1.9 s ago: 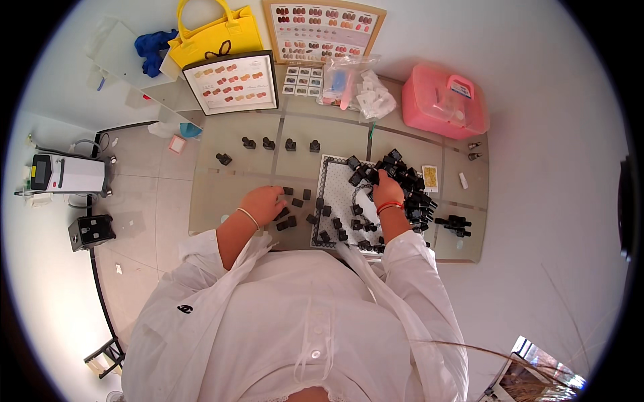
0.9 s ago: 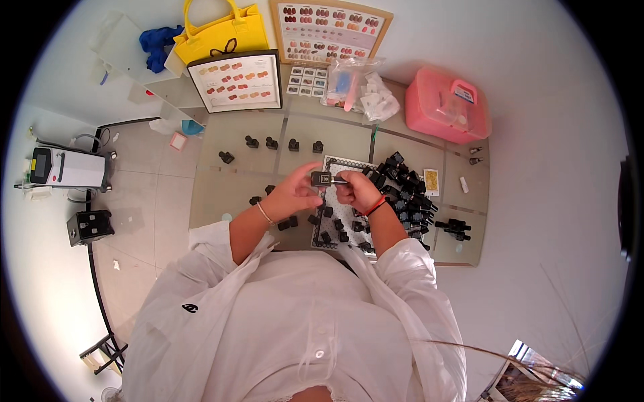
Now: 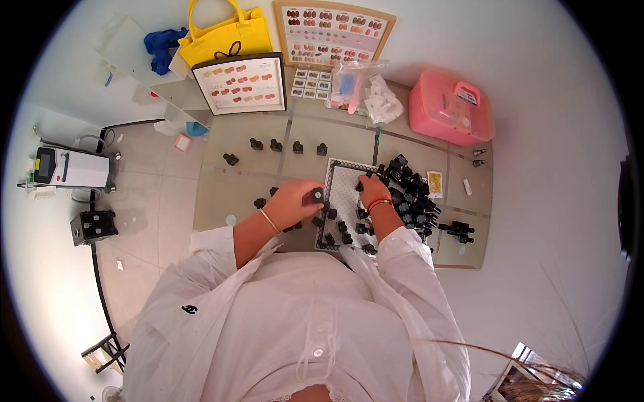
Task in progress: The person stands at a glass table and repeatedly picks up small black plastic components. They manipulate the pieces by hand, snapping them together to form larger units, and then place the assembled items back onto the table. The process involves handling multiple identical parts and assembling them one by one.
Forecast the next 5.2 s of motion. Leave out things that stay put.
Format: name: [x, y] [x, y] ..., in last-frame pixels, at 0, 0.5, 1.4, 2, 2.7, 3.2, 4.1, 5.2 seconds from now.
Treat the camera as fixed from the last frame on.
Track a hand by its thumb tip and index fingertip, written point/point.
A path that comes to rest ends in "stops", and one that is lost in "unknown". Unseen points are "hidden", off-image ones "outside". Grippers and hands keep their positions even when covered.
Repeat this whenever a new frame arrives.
small black nail polish bottle: [313, 196] [309, 186] [277, 185] hidden hidden hidden [275, 192] [275, 192]
small black nail polish bottle: [360, 186] [350, 185] [351, 203] [345, 207] stops
small black nail polish bottle: hidden hidden hidden hidden [422, 195] [424, 188] [340, 219] [315, 214]
left hand: [321, 207]/[323, 188] [312, 198]/[313, 182] [281, 192]/[277, 183] [279, 209]/[280, 202] [277, 206]/[277, 207] [275, 206]/[278, 206] [345, 230]/[355, 207] [321, 230]/[312, 205]
right hand: [363, 191]/[361, 174] [352, 193]/[348, 178] [345, 208]/[349, 198] [352, 210]/[348, 209] [419, 198]/[422, 192] [423, 192]/[424, 185] [357, 195]/[347, 192] [335, 209]/[324, 217]

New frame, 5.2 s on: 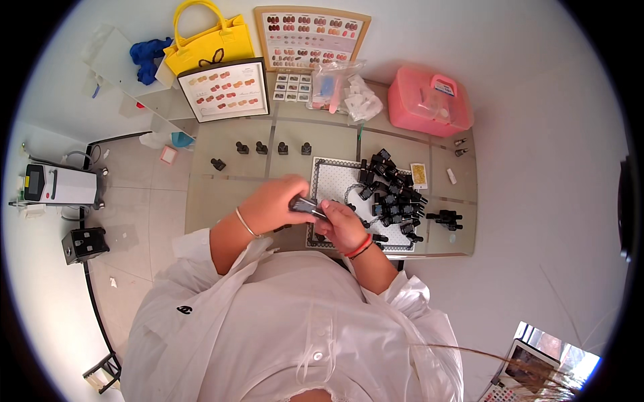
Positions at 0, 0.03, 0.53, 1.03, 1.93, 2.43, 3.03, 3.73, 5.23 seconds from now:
small black nail polish bottle: [304, 205] [302, 205] [256, 186] [238, 196] [242, 198] [242, 198] [240, 199] [240, 199] hidden
small black nail polish bottle: hidden hidden hidden [410, 186] [385, 189] [385, 199] [374, 202] [339, 211] [331, 210]
left hand: [311, 224]/[300, 199] [306, 221]/[296, 197] [263, 193]/[254, 184] [240, 202]/[234, 194] [241, 204]/[238, 195] [241, 205]/[239, 196] [236, 206]/[236, 188] [318, 201]/[324, 206] [274, 135]/[282, 138]
right hand: [323, 203]/[313, 212] [323, 204]/[313, 212] [394, 191]/[399, 183] [404, 186]/[406, 182] [393, 178]/[386, 177] [389, 176]/[385, 190] [382, 181]/[371, 188] [356, 187]/[344, 192] [345, 204]/[344, 204]

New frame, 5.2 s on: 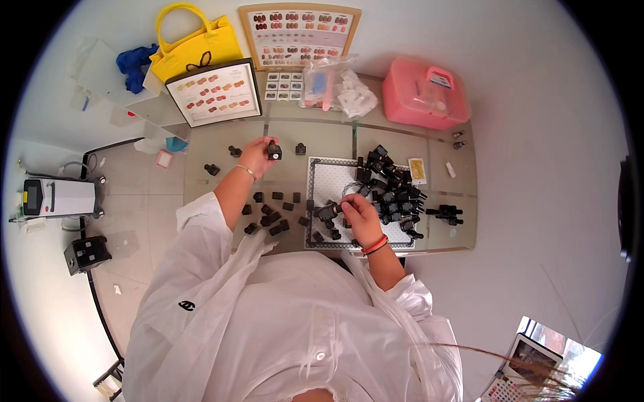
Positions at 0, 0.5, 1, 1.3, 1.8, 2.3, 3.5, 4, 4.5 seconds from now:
small black nail polish bottle: [328, 211] [324, 212] [350, 221] [374, 239] [372, 289] [387, 362] outside outside [365, 383]
small black nail polish bottle: [274, 152] [284, 161] [278, 149] stops
left hand: [267, 136]/[276, 138] [276, 143]/[280, 144] [272, 147]/[278, 146] [274, 147]/[281, 140] [369, 291]/[374, 279] [381, 376]/[387, 357] outside outside [374, 394]/[358, 385]
right hand: [343, 205]/[342, 205] [341, 203]/[339, 204] [372, 216]/[365, 217] [397, 236]/[388, 234] [398, 281]/[393, 276] [407, 360]/[394, 359] outside outside [375, 386]/[384, 381]

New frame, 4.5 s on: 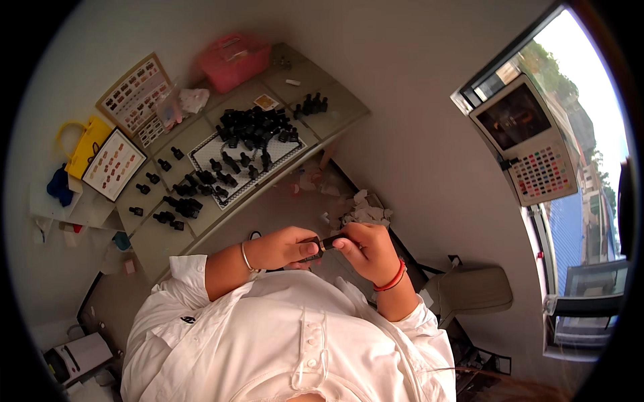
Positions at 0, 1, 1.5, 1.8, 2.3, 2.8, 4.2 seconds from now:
small black nail polish bottle: [313, 248] [154, 179] [151, 175] [158, 175] [168, 159] [165, 155] hidden
left hand: [317, 242]/[317, 261] [157, 164]/[158, 194] [151, 164]/[152, 191] [155, 162]/[164, 186] [177, 170]/[174, 161] [171, 158]/[166, 156] [178, 158]/[178, 158]
right hand: [336, 249]/[339, 236] [166, 161]/[165, 160] [158, 157]/[160, 160] [161, 154]/[167, 160] [167, 163]/[171, 152] [211, 133]/[212, 141] [229, 151]/[231, 151]

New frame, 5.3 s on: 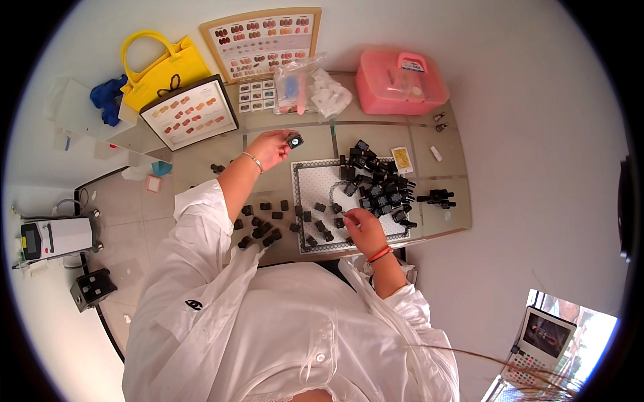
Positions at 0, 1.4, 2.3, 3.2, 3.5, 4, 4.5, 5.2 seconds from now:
small black nail polish bottle: [294, 141] [278, 158] stops
left hand: [289, 132]/[296, 134] [273, 161]/[278, 153] [284, 227]/[292, 210] [279, 227]/[289, 213] stops
right hand: [346, 221]/[347, 215] [360, 205]/[361, 199] [372, 201]/[367, 196] [367, 205]/[358, 196] [367, 210]/[356, 198] [363, 209]/[358, 199] [385, 208]/[385, 193] [382, 207]/[383, 192]

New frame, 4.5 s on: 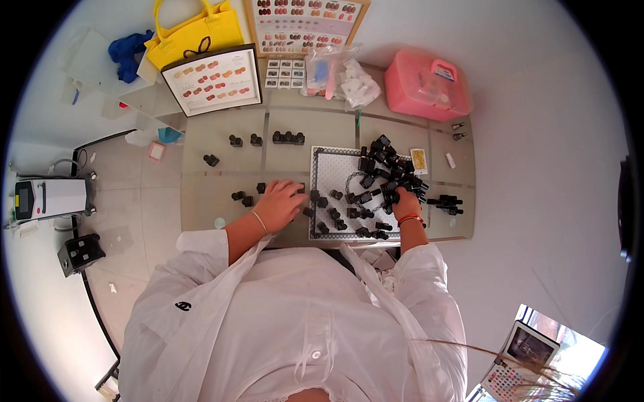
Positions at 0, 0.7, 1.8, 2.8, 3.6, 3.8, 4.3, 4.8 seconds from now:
small black nail polish bottle: [365, 197] [365, 197] [365, 197] [365, 197] [364, 198] [356, 196] [331, 203] [356, 196]
left hand: [296, 210]/[305, 199] [297, 211]/[306, 199] [297, 211]/[306, 199] [297, 211]/[303, 202] [300, 210]/[308, 198] [321, 216]/[330, 193] [328, 211]/[331, 193] [297, 139]/[298, 138]
right hand: [395, 205]/[397, 190] [393, 203]/[395, 189] [392, 196]/[402, 193] [385, 204]/[400, 202] [379, 197]/[385, 200] [359, 201]/[361, 202] [347, 194]/[340, 201] [371, 194]/[366, 203]

